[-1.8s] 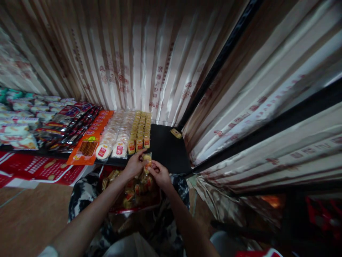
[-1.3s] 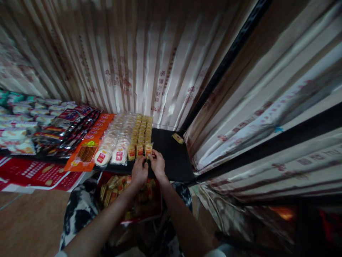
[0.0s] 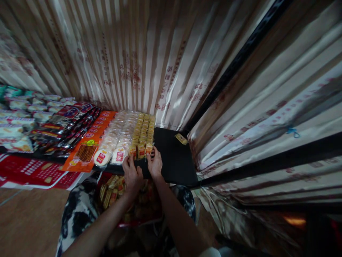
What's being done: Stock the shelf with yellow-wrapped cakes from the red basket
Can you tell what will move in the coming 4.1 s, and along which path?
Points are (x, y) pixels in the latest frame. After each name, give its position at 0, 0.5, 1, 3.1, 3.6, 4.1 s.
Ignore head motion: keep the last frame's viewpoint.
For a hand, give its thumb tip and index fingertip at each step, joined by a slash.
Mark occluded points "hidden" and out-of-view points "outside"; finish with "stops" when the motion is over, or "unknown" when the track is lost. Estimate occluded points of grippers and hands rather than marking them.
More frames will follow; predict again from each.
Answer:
right hand: (149, 154)/(152, 147) (149, 154)/(151, 151) (151, 153)/(154, 149) (133, 197)/(130, 189) (134, 193)/(133, 189) (155, 181)/(156, 173)

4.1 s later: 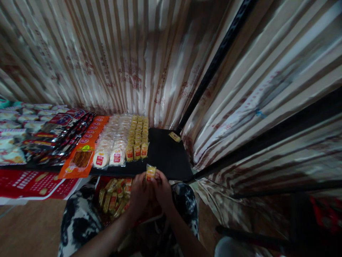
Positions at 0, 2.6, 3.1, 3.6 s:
yellow-wrapped cake: (151, 173) (152, 124) stops
yellow-wrapped cake: (175, 136) (180, 133) (165, 138) (168, 136)
left hand: (147, 181)/(147, 174) (161, 132)/(164, 133) unknown
right hand: (152, 178)/(152, 171) (174, 134)/(174, 132) (170, 136)/(167, 137) (173, 131)/(171, 135)

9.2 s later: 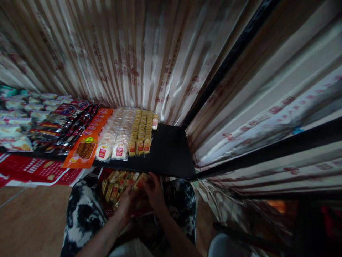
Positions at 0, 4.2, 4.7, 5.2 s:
yellow-wrapped cake: (141, 181) (155, 126) stops

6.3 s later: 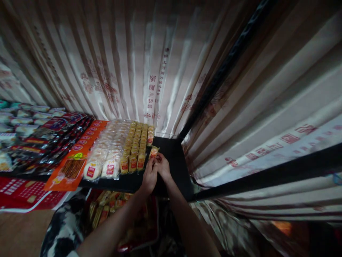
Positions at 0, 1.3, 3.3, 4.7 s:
yellow-wrapped cake: (154, 153) (150, 144) stops
left hand: (155, 164)/(154, 158) (154, 155)/(151, 150) (119, 211)/(124, 202) (153, 166)/(153, 159)
right hand: (154, 158)/(154, 154) (151, 149)/(153, 145) (124, 206)/(122, 196) (153, 157)/(153, 156)

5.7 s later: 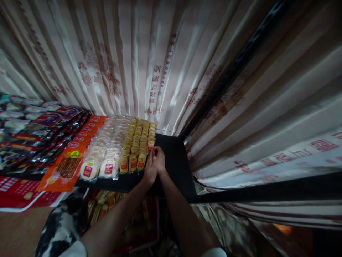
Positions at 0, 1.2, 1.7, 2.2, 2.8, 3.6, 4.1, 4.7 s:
yellow-wrapped cake: hidden hidden hidden (120, 201) (138, 199) (152, 154) (150, 152) (150, 152)
left hand: (154, 158)/(152, 151) (113, 201)/(116, 197) (113, 198)/(116, 197) (119, 207)/(122, 199) (134, 206)/(135, 197) (153, 169)/(153, 160) (153, 167)/(150, 158) (152, 167)/(151, 158)
right hand: (153, 151)/(152, 151) (120, 206)/(115, 201) (115, 199)/(114, 197) unknown

